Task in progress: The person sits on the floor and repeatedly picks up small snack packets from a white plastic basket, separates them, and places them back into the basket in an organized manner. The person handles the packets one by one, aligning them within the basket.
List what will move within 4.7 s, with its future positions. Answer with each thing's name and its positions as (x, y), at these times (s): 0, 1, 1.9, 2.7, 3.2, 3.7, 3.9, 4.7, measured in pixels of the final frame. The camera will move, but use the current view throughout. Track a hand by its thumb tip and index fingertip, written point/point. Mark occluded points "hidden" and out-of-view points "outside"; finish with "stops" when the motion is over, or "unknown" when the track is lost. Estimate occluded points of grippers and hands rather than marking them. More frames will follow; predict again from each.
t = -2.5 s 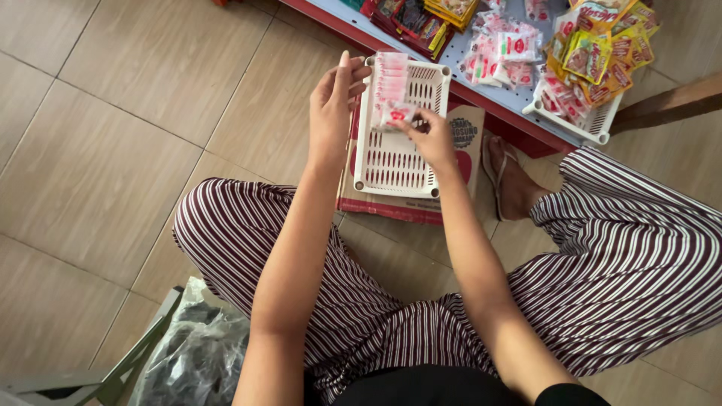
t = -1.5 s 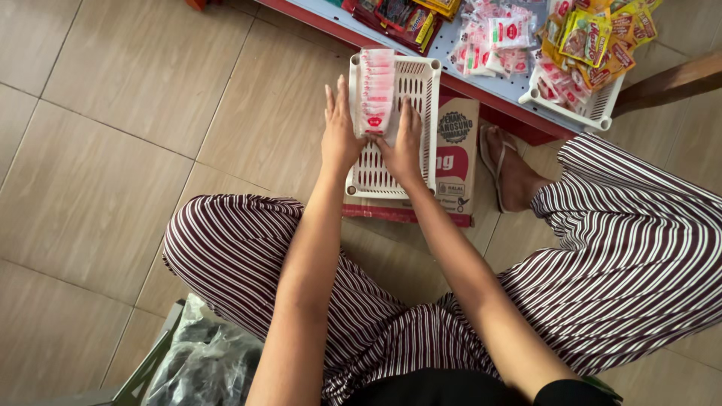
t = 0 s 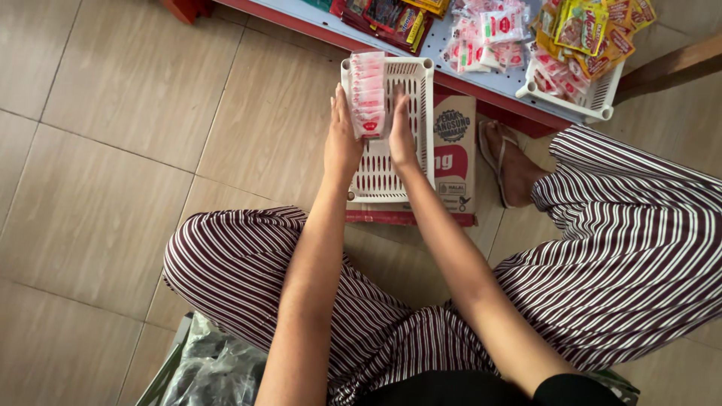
white and red Ajinomoto packets: (503, 26) (493, 23) (508, 10) (360, 99) (342, 74) (344, 85) (360, 96) (386, 102)
left hand: (366, 140)/(337, 87) (404, 102)/(373, 45) (406, 94)/(405, 75) (345, 103)/(352, 90) (338, 102)/(339, 79) (344, 102)/(337, 87) (363, 104)/(369, 97) (366, 100)/(384, 106)
right hand: (402, 103)/(392, 84) (478, 34)/outside (505, 8)/outside (362, 136)/(358, 92) (401, 95)/(403, 67) (444, 69)/(437, 60) (419, 82)/(420, 67) (430, 81)/(437, 76)

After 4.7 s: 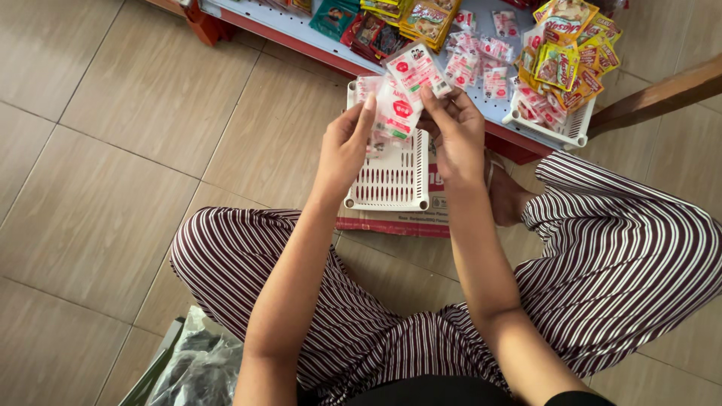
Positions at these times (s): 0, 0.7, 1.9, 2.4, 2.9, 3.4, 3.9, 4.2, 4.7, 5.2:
small white and red Ajinomoto packet: (419, 72) (376, 107) (400, 116) (382, 136) (376, 142) (379, 143) (377, 144) (373, 149) stops
small white and red Ajinomoto packet: hidden hidden (344, 83) (308, 69) (310, 61) (321, 64) (336, 67) (338, 74) (396, 117) (413, 107)
white and red Ajinomoto packets: (390, 109) (355, 83) (350, 88) (324, 74) (330, 78) (337, 83) (343, 85) (339, 88) (382, 120) (381, 122)
left hand: (373, 104)/(388, 113) (341, 97)/(352, 92) (338, 89)/(336, 74) (312, 77)/(311, 60) (317, 76)/(317, 61) (325, 81)/(325, 66) (330, 82)/(332, 69) (328, 86)/(330, 74) (383, 115)/(385, 100) (375, 111)/(378, 103)
right hand: (428, 94)/(435, 92) (396, 129)/(390, 116) (419, 109)/(422, 105) (393, 136)/(396, 132) (376, 146)/(395, 133) (374, 158)/(396, 134) (374, 162)/(399, 133) (383, 153)/(405, 124) (421, 113)/(421, 110) (435, 111)/(431, 112)

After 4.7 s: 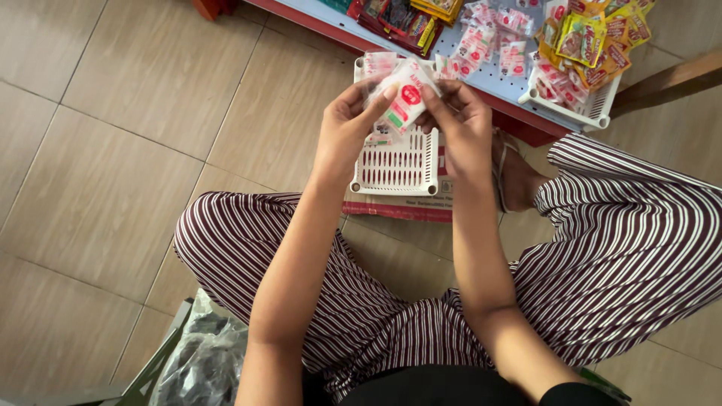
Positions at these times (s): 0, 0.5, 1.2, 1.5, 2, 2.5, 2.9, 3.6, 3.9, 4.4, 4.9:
small white and red Ajinomoto packet: (406, 97) (424, 86) (387, 117) (378, 127) (377, 123) (372, 125) (374, 126) (375, 134) stops
small white and red Ajinomoto packet: hidden hidden (342, 52) (338, 48) (347, 48) (347, 49) (353, 50) (356, 56) (389, 77) (430, 86) (404, 116)
white and red Ajinomoto packets: (387, 99) (387, 102) (339, 71) (339, 70) (344, 73) (347, 74) (351, 74) (349, 78) (379, 90) (371, 92) (354, 74)
left hand: (389, 94)/(391, 78) (380, 90)/(383, 81) (326, 58)/(326, 43) (326, 54)/(328, 39) (332, 55)/(335, 40) (333, 57)/(336, 44) (336, 57)/(339, 44) (333, 64)/(338, 51) (369, 80)/(372, 67) (358, 74)/(362, 62) (340, 60)/(345, 46)
right hand: (429, 92)/(429, 88) (444, 89)/(439, 91) (401, 116)/(409, 110) (396, 125)/(399, 121) (381, 136)/(397, 115) (379, 139)/(402, 110) (381, 141)/(405, 120) (386, 145)/(413, 115) (431, 92)/(421, 84) (447, 87)/(446, 87) (407, 115)/(418, 112)

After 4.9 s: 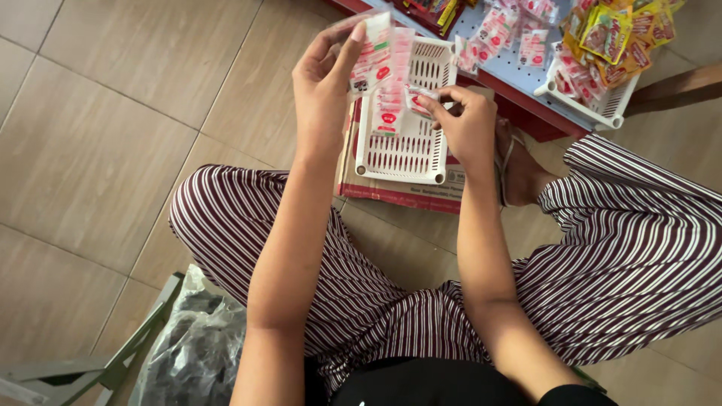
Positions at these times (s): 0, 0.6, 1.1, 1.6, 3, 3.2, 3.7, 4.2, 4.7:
small white and red Ajinomoto packet: (423, 103) (388, 125) (384, 122) (390, 118) (388, 129) stops
white and red Ajinomoto packets: (371, 53) (373, 54) (373, 53) (377, 55) (374, 57) (385, 63) (413, 82) (433, 91) (433, 84)
left hand: (358, 36)/(362, 20) (359, 35)/(364, 17) (358, 35)/(364, 17) (360, 35)/(367, 19) (360, 39)/(365, 22) (364, 43)/(372, 29) (385, 59)/(401, 65) (386, 63)/(407, 69) (411, 87)/(416, 76)
right hand: (421, 100)/(432, 98) (396, 121)/(398, 120) (382, 139)/(413, 111) (384, 135)/(410, 111) (390, 143)/(419, 102) (424, 99)/(435, 76) (429, 102)/(426, 95) (450, 105)/(453, 91) (480, 84)/(478, 58)

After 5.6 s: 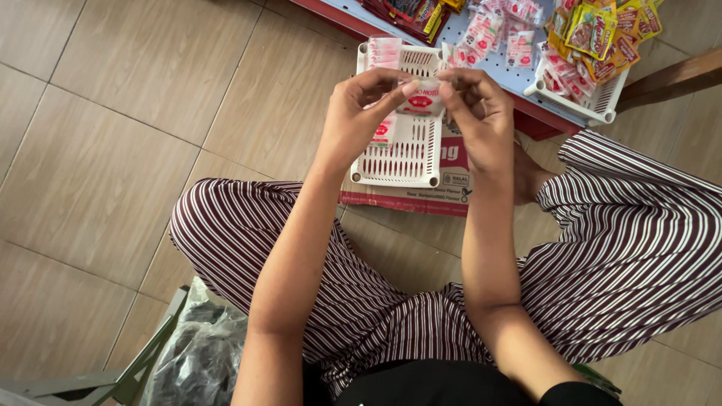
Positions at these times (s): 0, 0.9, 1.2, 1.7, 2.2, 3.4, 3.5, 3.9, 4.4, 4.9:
white and red Ajinomoto packets: (421, 98) (415, 99) (407, 103) (396, 130) (380, 133) stops
small white and red Ajinomoto packet: (453, 58) (453, 58) (453, 58) (453, 58) (453, 58) (453, 58) (453, 58) (457, 47) (423, 56) (410, 55)
left hand: (413, 87)/(413, 83) (404, 97)/(399, 87) (393, 90)/(389, 67) (366, 51)/(384, 50) (367, 50)/(385, 55) (354, 45)/(374, 48) (355, 43)/(374, 46) (362, 54)/(377, 56) (388, 69)/(388, 51) (393, 93)/(389, 88)
right hand: (443, 91)/(443, 80) (423, 107)/(427, 86) (409, 115)/(412, 108) (401, 136)/(404, 133) (378, 145)/(400, 136) (465, 75)/(479, 25) (454, 89)/(455, 42) (459, 51)/(458, 42) (441, 63)/(426, 53) (437, 65)/(445, 47)

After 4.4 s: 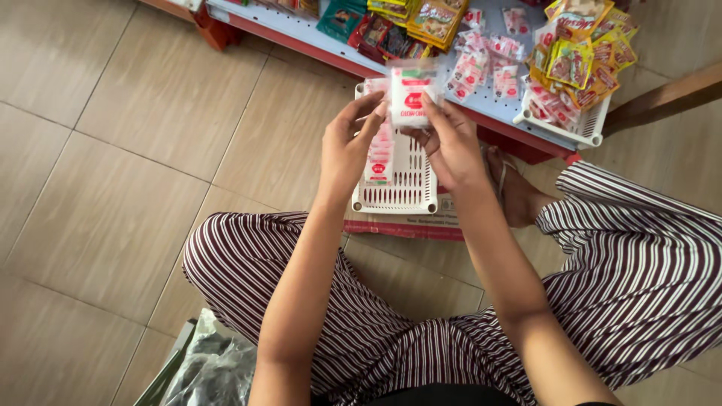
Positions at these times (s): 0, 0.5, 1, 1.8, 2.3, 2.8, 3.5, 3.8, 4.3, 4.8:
small white and red Ajinomoto packet: (413, 96) (402, 95) (407, 120) (406, 129) (407, 127) (406, 125) (415, 107) (426, 91) (419, 88) (417, 87)
left hand: (382, 109)/(381, 94) (388, 129)/(385, 124) (402, 125)/(393, 102) (396, 123)/(391, 115) (401, 129)/(396, 117) (402, 124)/(394, 108) (387, 111)/(375, 89) (369, 97)/(365, 88) (372, 97)/(370, 95) (375, 101)/(371, 98)
right hand: (429, 102)/(416, 93) (426, 103)/(433, 87) (418, 119)/(419, 106) (420, 120)/(422, 112) (417, 134)/(418, 108) (418, 120)/(420, 113) (431, 105)/(431, 96) (436, 87)/(439, 86) (427, 83)/(431, 78) (425, 82)/(427, 77)

